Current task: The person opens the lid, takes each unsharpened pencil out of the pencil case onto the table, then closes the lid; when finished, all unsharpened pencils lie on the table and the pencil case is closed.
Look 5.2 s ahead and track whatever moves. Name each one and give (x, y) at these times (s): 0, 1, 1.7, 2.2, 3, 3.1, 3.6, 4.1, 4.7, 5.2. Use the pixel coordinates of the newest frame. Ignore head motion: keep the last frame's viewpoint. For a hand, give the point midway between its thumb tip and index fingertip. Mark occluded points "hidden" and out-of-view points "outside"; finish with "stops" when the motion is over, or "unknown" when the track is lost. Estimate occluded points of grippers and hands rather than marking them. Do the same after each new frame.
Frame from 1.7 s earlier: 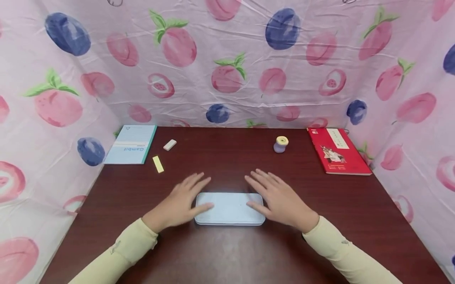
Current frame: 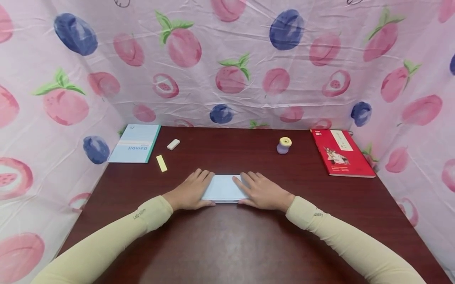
light blue pencil case: (227, 189) (228, 188) (229, 179) stops
left hand: (220, 189) (212, 185) (208, 178) (210, 184) stops
right hand: (240, 190) (248, 185) (253, 154) (248, 161) (254, 178) (254, 182) (255, 185) (255, 184) (255, 183) (258, 181)

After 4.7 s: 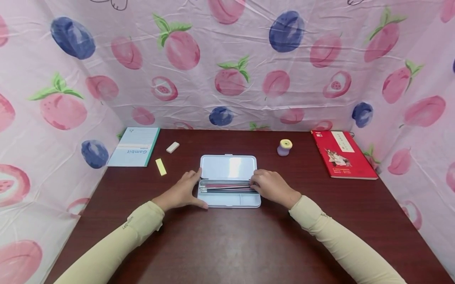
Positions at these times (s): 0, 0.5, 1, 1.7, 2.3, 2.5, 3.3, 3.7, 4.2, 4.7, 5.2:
black pencil: (227, 185) (230, 184) (242, 181) (257, 181) (273, 180) (278, 179) (283, 183) (283, 183) (298, 183) stops
right hand: (256, 186) (258, 184) (269, 183) (284, 185) (300, 185) (305, 184) (309, 185) (309, 185) (292, 180) (266, 183) (254, 185)

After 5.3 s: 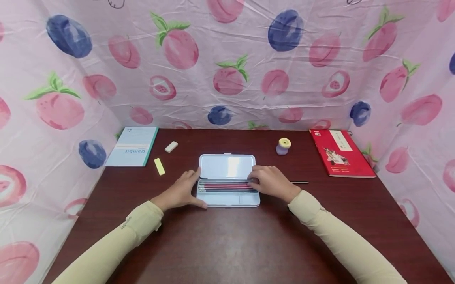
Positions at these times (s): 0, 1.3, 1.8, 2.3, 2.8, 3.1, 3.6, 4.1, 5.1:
dark blue pencil: hidden hidden hidden hidden (227, 188) (227, 188) (231, 186) (240, 184) (261, 184)
right hand: (253, 184) (252, 188) (252, 189) (253, 190) (255, 188) (253, 187) (256, 183) (266, 182) (286, 185)

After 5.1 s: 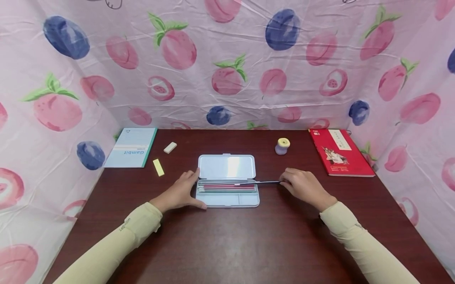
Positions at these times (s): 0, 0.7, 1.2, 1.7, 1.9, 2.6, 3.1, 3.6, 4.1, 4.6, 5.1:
dark blue pencil: (259, 183) (274, 186) (281, 188) (284, 192) (284, 192) (284, 192) (307, 193) stops
right hand: (285, 185) (299, 189) (307, 191) (309, 195) (309, 196) (308, 194) (293, 189) (268, 185) (255, 185) stops

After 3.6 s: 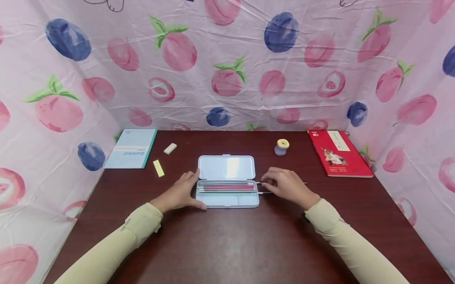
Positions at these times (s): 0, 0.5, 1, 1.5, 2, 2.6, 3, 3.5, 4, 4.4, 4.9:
red pencil: hidden hidden hidden hidden (227, 185) (227, 186) (229, 186) (235, 184) (247, 183) (256, 181) (266, 180)
right hand: (267, 185) (255, 186) (254, 188) (254, 187) (254, 187) (254, 187) (255, 185) (264, 184) (275, 185) (283, 183) (294, 182)

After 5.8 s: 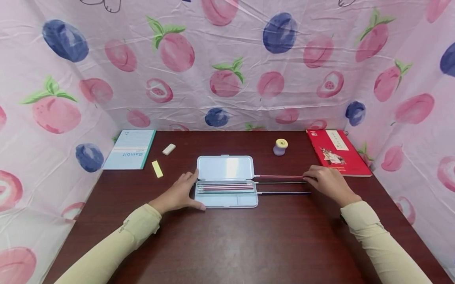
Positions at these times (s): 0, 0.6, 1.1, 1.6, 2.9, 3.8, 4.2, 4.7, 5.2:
red pencil: (279, 176) (279, 175) (276, 174) (276, 173) (288, 174) stops
right hand: (308, 180) (305, 178) (300, 177) (300, 176) (251, 184) (251, 188) stops

